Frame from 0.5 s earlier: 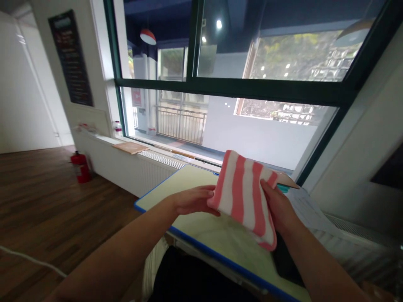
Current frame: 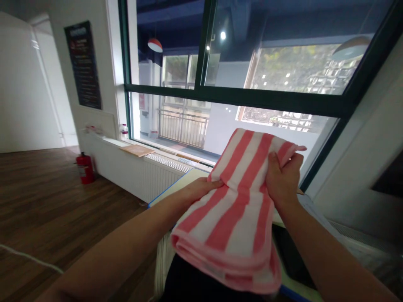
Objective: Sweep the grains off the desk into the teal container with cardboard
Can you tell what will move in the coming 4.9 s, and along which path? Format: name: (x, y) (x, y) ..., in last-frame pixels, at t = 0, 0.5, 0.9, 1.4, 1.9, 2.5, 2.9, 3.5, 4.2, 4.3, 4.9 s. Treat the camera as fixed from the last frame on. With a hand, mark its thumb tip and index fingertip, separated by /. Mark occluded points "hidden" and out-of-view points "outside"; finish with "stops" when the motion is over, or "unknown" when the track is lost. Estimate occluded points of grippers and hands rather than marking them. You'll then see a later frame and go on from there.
pink and white striped towel: (239, 206) (210, 218) (209, 226) (213, 217) (220, 189) (215, 179) (207, 180) (192, 203) (197, 219) (200, 216) (216, 189)
left hand: (226, 182)/(226, 188) (205, 198)/(207, 191) (209, 234)/(208, 214) (209, 213)/(208, 201) (218, 187)/(216, 180) (210, 174)/(207, 171) (201, 175)/(198, 171) (180, 197)/(179, 187) (183, 209)/(181, 197) (189, 207)/(186, 195) (208, 185)/(204, 178)

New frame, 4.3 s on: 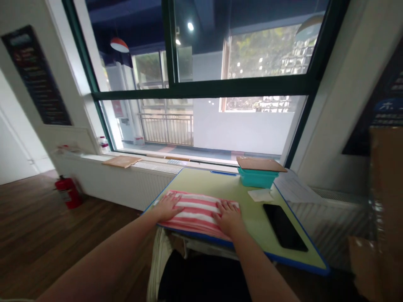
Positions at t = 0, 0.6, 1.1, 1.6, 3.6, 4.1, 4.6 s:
pink and white striped towel: (196, 213) (209, 184) (211, 176) (199, 174) (224, 221) (272, 202) (270, 212)
left hand: (184, 207)/(180, 196) (201, 181)/(196, 175) (204, 172)/(199, 169) (191, 173)/(188, 170) (244, 211)/(240, 207) (257, 160)/(256, 162) (259, 180)/(254, 165)
right hand: (213, 212)/(218, 203) (222, 183)/(227, 177) (221, 173)/(226, 171) (207, 172)/(211, 169) (277, 229)/(290, 221) (302, 212)/(283, 205) (294, 196)/(290, 195)

